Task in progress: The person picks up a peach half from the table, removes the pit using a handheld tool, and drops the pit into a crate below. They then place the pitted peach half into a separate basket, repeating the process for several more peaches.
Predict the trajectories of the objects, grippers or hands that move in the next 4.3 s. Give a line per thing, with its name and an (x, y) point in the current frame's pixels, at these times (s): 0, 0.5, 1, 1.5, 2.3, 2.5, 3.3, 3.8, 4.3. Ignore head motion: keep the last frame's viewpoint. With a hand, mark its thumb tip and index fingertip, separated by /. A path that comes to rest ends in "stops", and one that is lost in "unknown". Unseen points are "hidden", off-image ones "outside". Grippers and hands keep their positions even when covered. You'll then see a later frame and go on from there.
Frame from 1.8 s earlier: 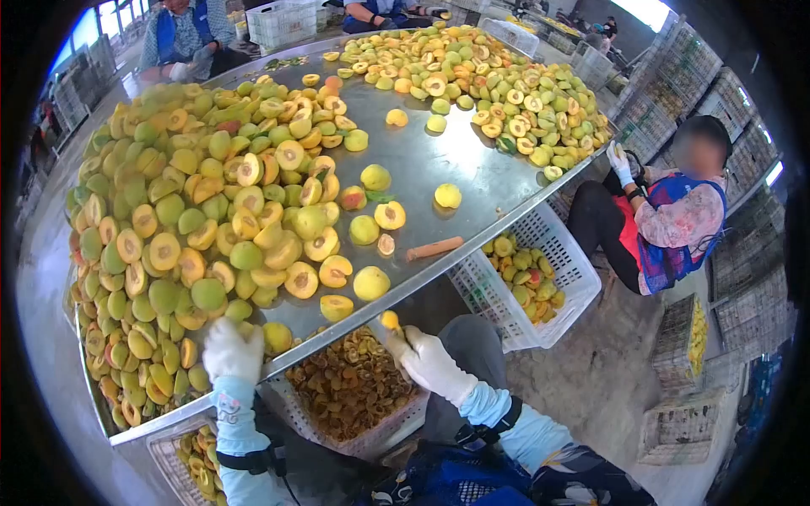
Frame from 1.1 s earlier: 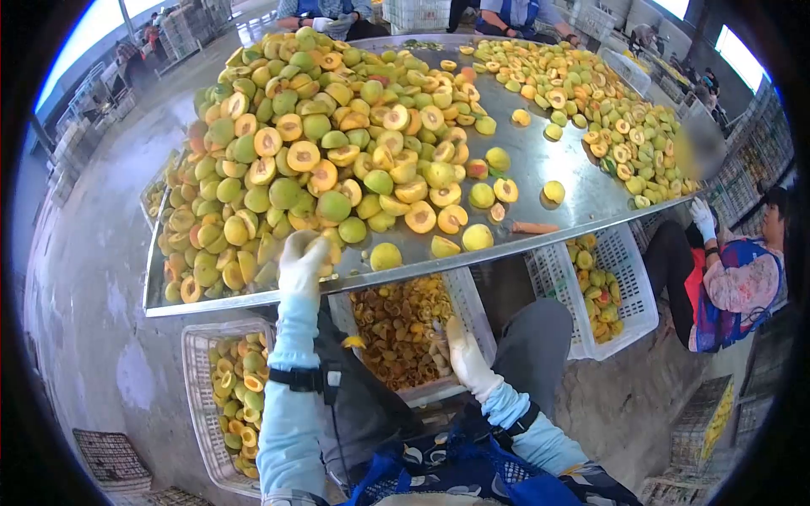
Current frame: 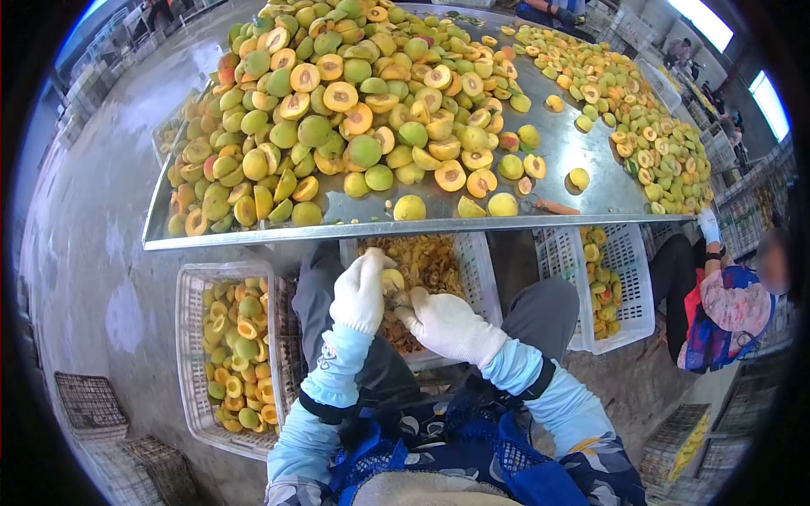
wooden-handled pitting tool: (405, 304) (414, 294) (468, 253) (446, 286) (445, 290) (438, 286) (420, 305) stops
yellow-green peach half: (391, 281) (400, 270) (405, 279) (438, 282) (425, 282) (406, 278) (408, 285) (415, 283) (425, 290)
left hand: (366, 249)/(388, 262) (392, 261)/(390, 250) (378, 242)/(410, 256) (432, 296)/(433, 266) (430, 286)/(419, 257) (367, 256)/(402, 251) (384, 253)/(414, 270) (403, 255)/(416, 272) (413, 271)/(423, 269)
right hand: (400, 309)/(418, 302) (405, 294)/(411, 304) (454, 265)/(463, 262) (429, 292)/(427, 278) (431, 282)/(427, 278) (428, 299)/(431, 295) (414, 312)/(433, 307) (414, 314)/(419, 309) (419, 307)/(422, 332)

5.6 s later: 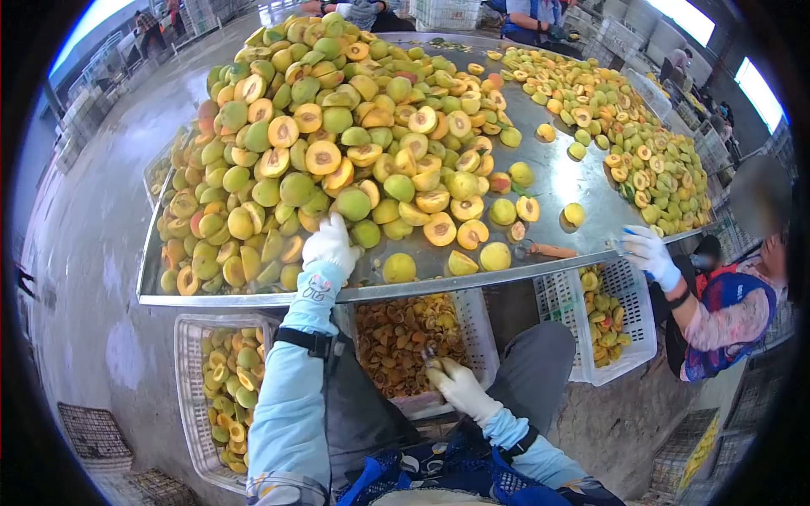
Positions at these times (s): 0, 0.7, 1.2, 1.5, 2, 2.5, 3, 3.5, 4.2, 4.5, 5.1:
wooden-handled pitting tool: (432, 359) (406, 356) (400, 358) (409, 350) (420, 366) (427, 377) (419, 369) (422, 380) (432, 351) (422, 356) (418, 363)
yellow peach half: (339, 235) (389, 339) (389, 332) (411, 336) (420, 348) (249, 338) hidden hidden hidden hidden hidden
green peach half: (366, 234) (366, 234) (366, 234) (366, 234) (366, 234) (366, 234) (366, 234) (370, 237) (419, 340) (419, 336) (424, 350)
left hand: (362, 251)/(333, 218) (349, 310)/(387, 310) (371, 326)/(378, 313) (396, 312)/(410, 313) (408, 321)/(422, 335) (247, 326)/(233, 307) (364, 240)/(343, 216) (373, 244)/(351, 221) (381, 315)/(422, 313) (404, 320)/(413, 313) (412, 329)/(428, 332)
right hand: (430, 372)/(433, 371) (402, 372)/(417, 365) (394, 382)/(402, 384) (402, 360)/(403, 362) (419, 363)/(422, 395) (427, 389)/(424, 379) (416, 379)/(417, 374) (424, 384)/(429, 378) (426, 366)/(438, 358) (421, 364)/(423, 362) (426, 363)/(420, 393)

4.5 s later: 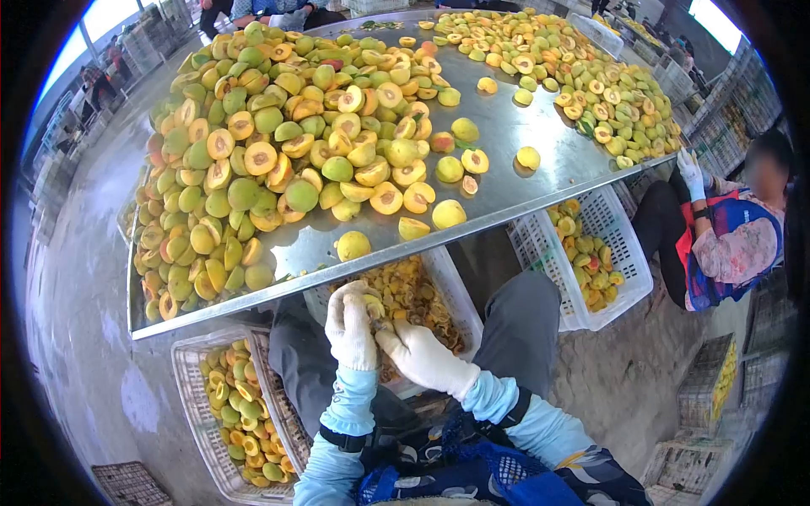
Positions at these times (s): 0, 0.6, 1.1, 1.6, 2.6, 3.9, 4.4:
wooden-handled pitting tool: (382, 328) (376, 335) (348, 335) (412, 326) (399, 330) (374, 337) (402, 352)
green peach half: (372, 307) (378, 321) (347, 317) hidden hidden hidden hidden
yellow peach half: (353, 247) (353, 247) (353, 247) (353, 247) (341, 297) (376, 315) hidden
left hand: (354, 294)/(364, 285) (361, 301)/(382, 301) (324, 295)/(341, 295) (243, 313)/(228, 293) (295, 273)/(341, 267) (347, 290)/(375, 289) (244, 273)/(226, 266)
right hand: (381, 336)/(387, 335) (383, 333)/(386, 366) (366, 328)/(358, 367) (405, 332)/(420, 337) (401, 349)/(406, 344) (390, 331)/(380, 368) (400, 361)/(410, 356)

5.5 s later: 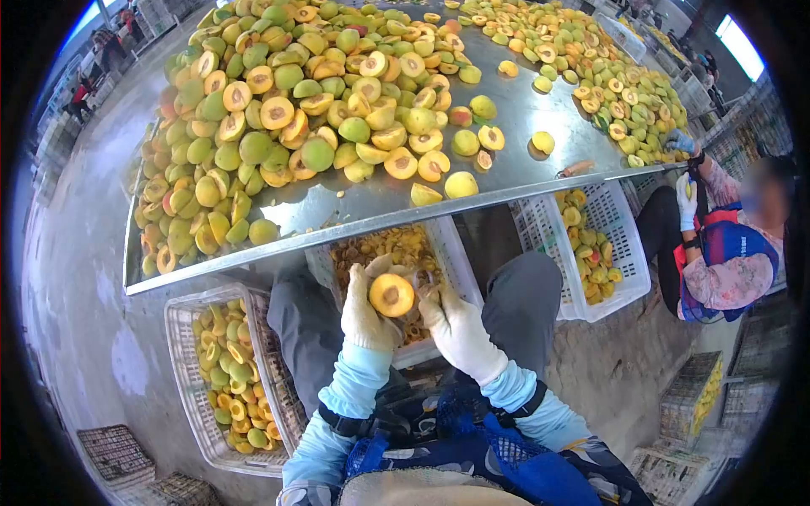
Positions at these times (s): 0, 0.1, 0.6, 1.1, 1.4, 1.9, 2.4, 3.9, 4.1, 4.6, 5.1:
wooden-handled pitting tool: (429, 291) (430, 291) (395, 308) (379, 301) (388, 311) (412, 329) (427, 313) (377, 306) (370, 309) (356, 314) (402, 309)
orange-fleshed peach half: (391, 295) (388, 288) (383, 290) (374, 281) (386, 296) hidden hidden hidden hidden hidden hidden
yellow peach half: hidden hidden hidden hidden hidden hidden hidden (358, 300) (358, 292) (355, 294) (242, 323)
left hand: (352, 269)/(385, 261) (350, 266)/(386, 260) (357, 265)/(381, 270) (351, 259)/(366, 263) (377, 267)/(387, 280) (195, 305)/(193, 307) (373, 147)/(380, 121) (333, 281)/(351, 270) (340, 275)/(351, 272) (341, 277)/(350, 273) (257, 310)/(245, 299)
right hand: (425, 302)/(434, 303) (427, 301)/(437, 302) (391, 313)/(400, 315) (380, 302)/(383, 303) (384, 307)/(387, 337) (410, 337)/(418, 339) (419, 318)/(431, 316) (373, 319)/(387, 315) (366, 313)/(375, 310) (350, 308)/(359, 333) (395, 307)/(405, 311)

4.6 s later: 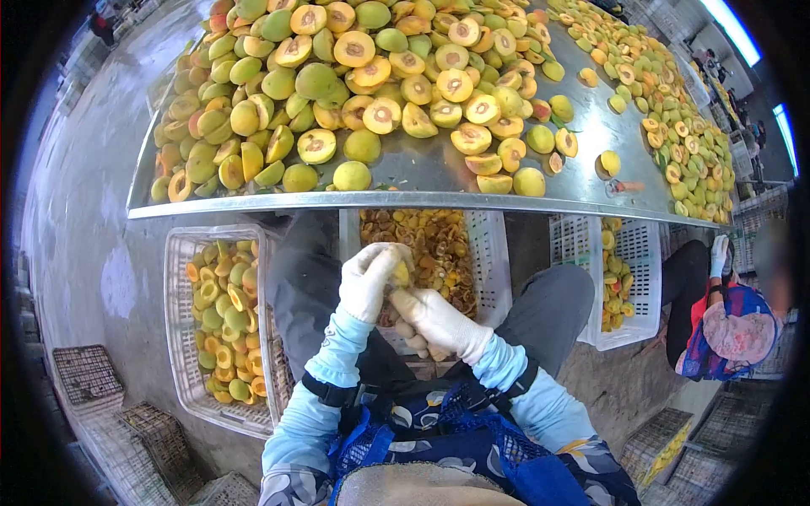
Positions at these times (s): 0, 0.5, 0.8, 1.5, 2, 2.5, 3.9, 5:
wooden-handled pitting tool: (397, 296) (438, 296) (437, 277) (455, 291) (464, 312) (412, 319) (445, 302) (495, 5)
yellow peach half: (400, 272) (262, 282) hidden hidden hidden hidden hidden hidden
yellow-green peach half: (352, 176) (352, 176) (352, 176) (340, 235) (364, 274) (395, 300) hidden hidden
left hand: (389, 251)/(399, 248) (283, 270)/(271, 253) (344, 187)/(329, 171) (300, 208)/(349, 212) (311, 245)/(369, 236) (348, 271)/(394, 257) (228, 248)/(215, 234) (338, 148)/(326, 128)
right hand: (394, 289)/(394, 317) (432, 293)/(439, 298) (428, 286)/(441, 286) (449, 284)/(444, 293) (454, 295)/(450, 296) (418, 321)/(416, 335) (441, 303)/(452, 310) outside

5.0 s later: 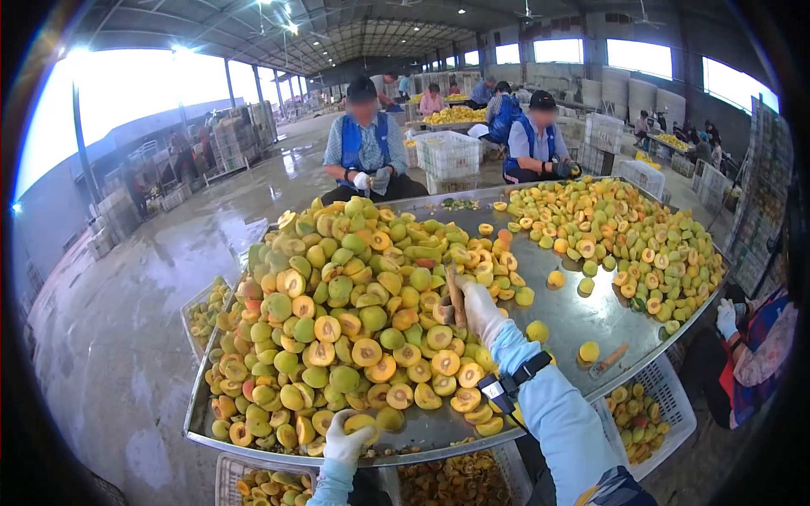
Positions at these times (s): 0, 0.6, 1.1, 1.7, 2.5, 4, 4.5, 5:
wooden-handled pitting tool: (456, 296) (449, 310) (452, 326) (468, 317) (457, 248) (440, 235) (386, 226) hidden
pale yellow peach half: (361, 426) (361, 437) (361, 443) (360, 433) hidden hidden hidden hidden
left hand: (370, 430)/(358, 415) (332, 428)/(357, 424) (330, 432)/(356, 425) (369, 428)/(359, 423) (381, 430)/(372, 421) stops
right hand: (456, 275)/(447, 288) (445, 292)/(441, 306) (447, 310)/(444, 326) (462, 304)/(460, 313) (459, 240)/(454, 249) (441, 234)/(446, 235) (390, 221)/(397, 223) unknown

